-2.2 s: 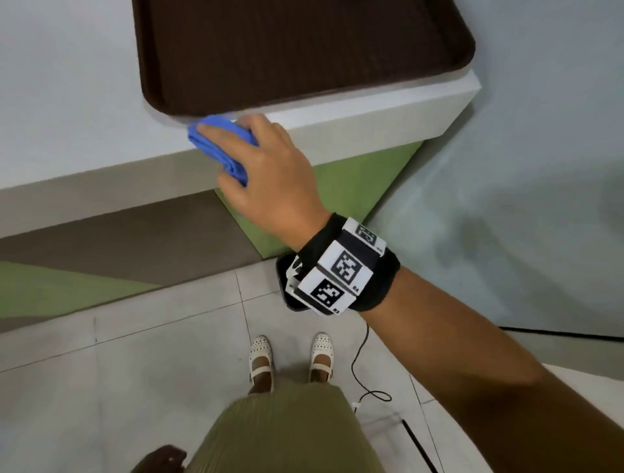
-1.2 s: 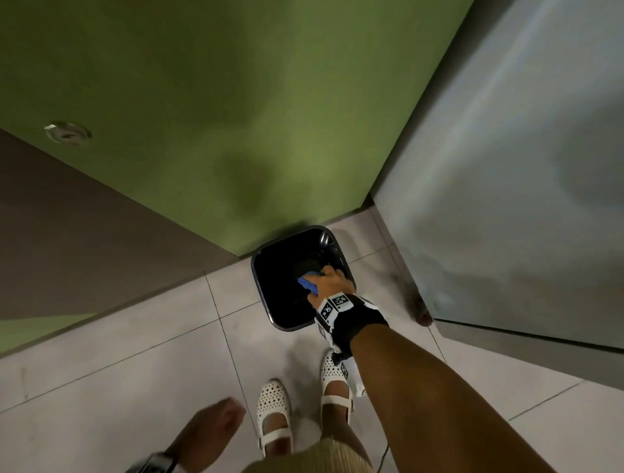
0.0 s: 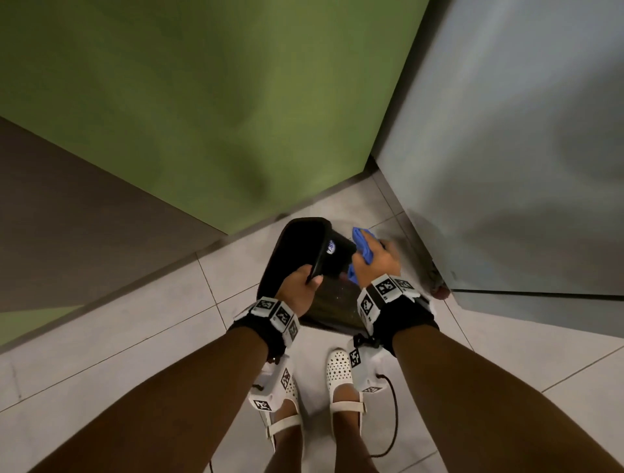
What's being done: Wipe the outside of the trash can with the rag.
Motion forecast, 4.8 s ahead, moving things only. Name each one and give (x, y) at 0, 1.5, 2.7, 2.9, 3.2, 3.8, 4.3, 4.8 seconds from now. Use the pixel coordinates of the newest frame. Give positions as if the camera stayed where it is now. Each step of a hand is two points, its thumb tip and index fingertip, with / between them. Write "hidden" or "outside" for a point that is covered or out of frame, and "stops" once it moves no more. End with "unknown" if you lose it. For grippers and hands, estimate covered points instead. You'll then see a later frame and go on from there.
blue rag: (360, 250) (358, 250) (336, 246) (361, 258) (308, 269) (342, 244) (355, 244) (310, 235)
black trash can: (314, 273) (314, 272) (311, 268) (315, 267) (323, 265) (317, 257) (316, 257) (323, 255)
left hand: (318, 273)/(316, 277) (283, 245)/(287, 244) (285, 244)/(293, 246) (286, 241)/(291, 244) (291, 234)/(298, 247) (287, 229)/(289, 233) (287, 225)/(288, 232) (300, 233)/(308, 235)
right hand: (356, 254)/(363, 231) (340, 253)/(355, 239) (337, 236)/(341, 227) (357, 256)/(370, 245) (295, 284)/(299, 260) (329, 250)/(341, 231) (349, 244)/(359, 228) (309, 228)/(308, 210)

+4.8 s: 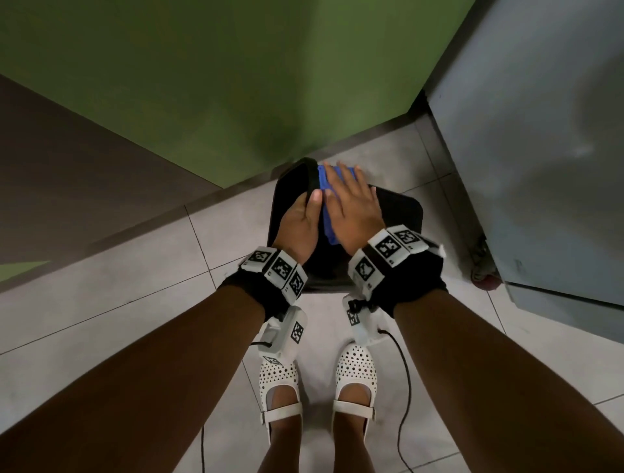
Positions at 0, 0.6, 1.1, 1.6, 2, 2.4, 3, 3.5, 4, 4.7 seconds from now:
blue rag: (330, 195) (394, 198) (345, 229) (346, 210) (404, 229) (358, 198) (329, 201) (317, 220) (320, 226) (314, 226)
black trash can: (346, 226) (353, 220) (364, 225) (369, 222) (351, 224) (350, 226) (355, 232) (354, 232) (354, 234) (356, 242)
left hand: (315, 191)/(327, 195) (345, 217)/(352, 202) (342, 177)/(350, 200) (316, 191)/(324, 198) (304, 207)/(302, 204) (306, 208)/(314, 216) (305, 218)/(318, 224) (295, 213)/(315, 220) (292, 212)/(305, 218) (286, 228)/(302, 234)
right hand: (329, 186)/(329, 159) (411, 173)/(401, 179) (345, 231)/(350, 209) (331, 219)/(342, 191) (386, 233)/(409, 216) (349, 205)/(359, 179) (313, 209)/(323, 180) (302, 233)/(309, 203) (305, 244)/(312, 210) (295, 238)/(305, 207)

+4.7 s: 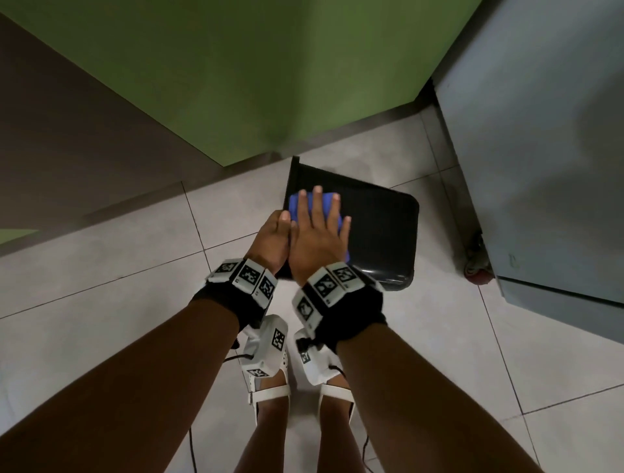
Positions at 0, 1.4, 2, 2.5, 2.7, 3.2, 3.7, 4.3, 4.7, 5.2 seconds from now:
blue rag: (314, 208) (351, 210) (390, 214) (365, 186) (397, 201) (340, 198) (330, 219) (367, 229) (326, 199) (317, 217)
black trash can: (355, 226) (333, 257) (331, 260) (338, 227) (340, 222) (334, 234) (345, 226) (334, 226) (350, 227) (350, 234)
left hand: (285, 207)/(301, 215) (292, 174)/(293, 198) (280, 188)/(288, 209) (295, 174)/(311, 192) (306, 172)/(318, 192) (305, 205)/(321, 213) (292, 211)/(306, 214) (289, 188)/(296, 195) (297, 202)/(307, 198) (291, 204)/(304, 204)
right hand: (294, 218)/(306, 188) (334, 219)/(347, 191) (395, 214)/(403, 207) (375, 182)/(382, 171) (406, 197)/(412, 193) (347, 193)/(352, 176) (332, 218)/(340, 191) (351, 238)/(370, 214) (313, 212)/(325, 182) (294, 234)/(306, 201)

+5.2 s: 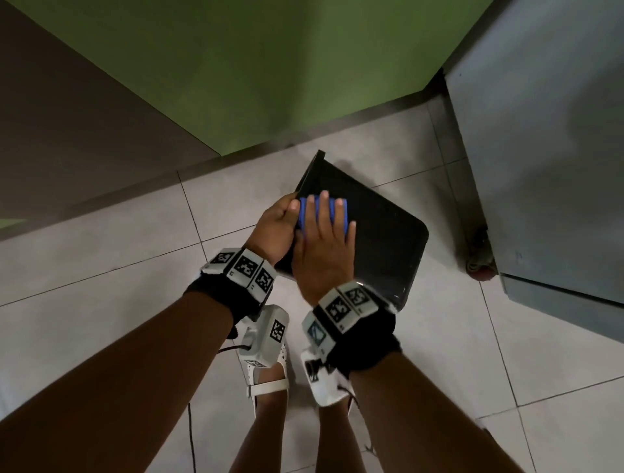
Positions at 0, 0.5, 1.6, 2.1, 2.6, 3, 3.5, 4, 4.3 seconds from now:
blue rag: (323, 212) (396, 199) (380, 207) (394, 194) (387, 219) (409, 213) (342, 199) (305, 219) (323, 185)
black trash can: (357, 230) (342, 213) (347, 212) (341, 218) (335, 242) (347, 222) (357, 209) (357, 208) (355, 217)
left hand: (296, 198)/(309, 198) (289, 187)/(299, 185) (290, 199)/(299, 192) (292, 209)/(305, 212) (309, 145)/(312, 174) (316, 154)/(327, 169) (306, 167)/(334, 182) (288, 183)/(309, 197) (297, 185)/(308, 202)
right hand: (299, 229)/(311, 195) (400, 193)/(415, 177) (358, 212)/(382, 187) (388, 194)/(408, 175) (387, 228)/(401, 205) (390, 218)/(416, 196) (313, 196)/(317, 176) (300, 236)/(302, 201) (323, 187)/(326, 162)

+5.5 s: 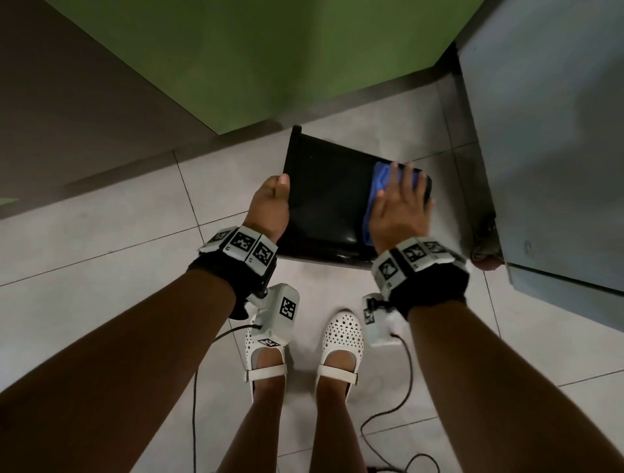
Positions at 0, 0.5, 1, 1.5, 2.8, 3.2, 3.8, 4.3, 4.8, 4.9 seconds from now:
blue rag: (384, 189) (328, 211) (404, 217) (390, 173) (396, 183) (383, 180) (360, 173) (369, 175) (325, 173) (317, 174)
black trash can: (349, 200) (356, 201) (351, 200) (342, 199) (340, 211) (348, 205) (359, 195) (348, 197) (361, 192) (357, 190)
left hand: (284, 168)/(297, 184) (285, 169)/(298, 183) (282, 168)/(292, 182) (283, 172)/(295, 186) (284, 199)/(303, 210) unknown
right hand: (383, 190)/(396, 162) (310, 229)/(318, 194) (408, 213)/(431, 201) (394, 166)/(410, 145) (390, 185)/(410, 161) unknown

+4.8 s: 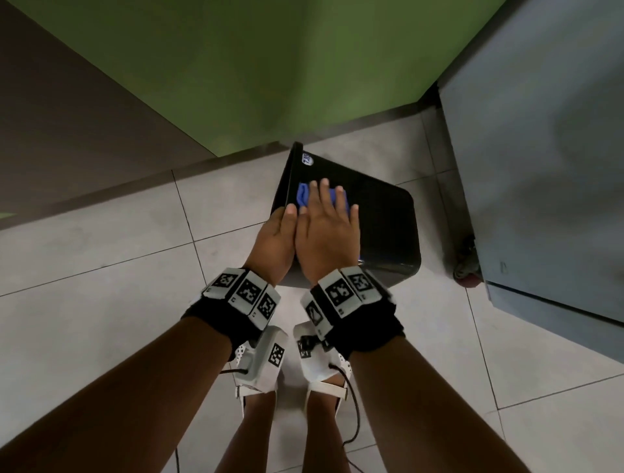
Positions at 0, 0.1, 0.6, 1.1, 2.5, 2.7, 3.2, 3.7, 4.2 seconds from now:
blue rag: (318, 198) (311, 199) (375, 231) (306, 198) (417, 207) (404, 195) (354, 250) (426, 256) (406, 252)
black trash can: (351, 216) (347, 215) (329, 224) (333, 220) (337, 217) (336, 209) (358, 211) (353, 229) (354, 230)
left hand: (293, 201)/(311, 211) (290, 194)/(308, 206) (295, 189)/(305, 205) (284, 165)/(294, 182) (243, 195)/(282, 208) (247, 210)/(286, 215) (275, 242)/(297, 245) (294, 231)/(313, 242) (305, 178)/(329, 208)
right hand: (302, 206)/(313, 178) (311, 205)/(318, 178) (374, 232)/(391, 211) (291, 211)/(303, 180) (411, 194)/(409, 201) (396, 193)/(398, 172) (361, 252)/(359, 210) (437, 247)/(443, 232) (418, 216)/(405, 213)

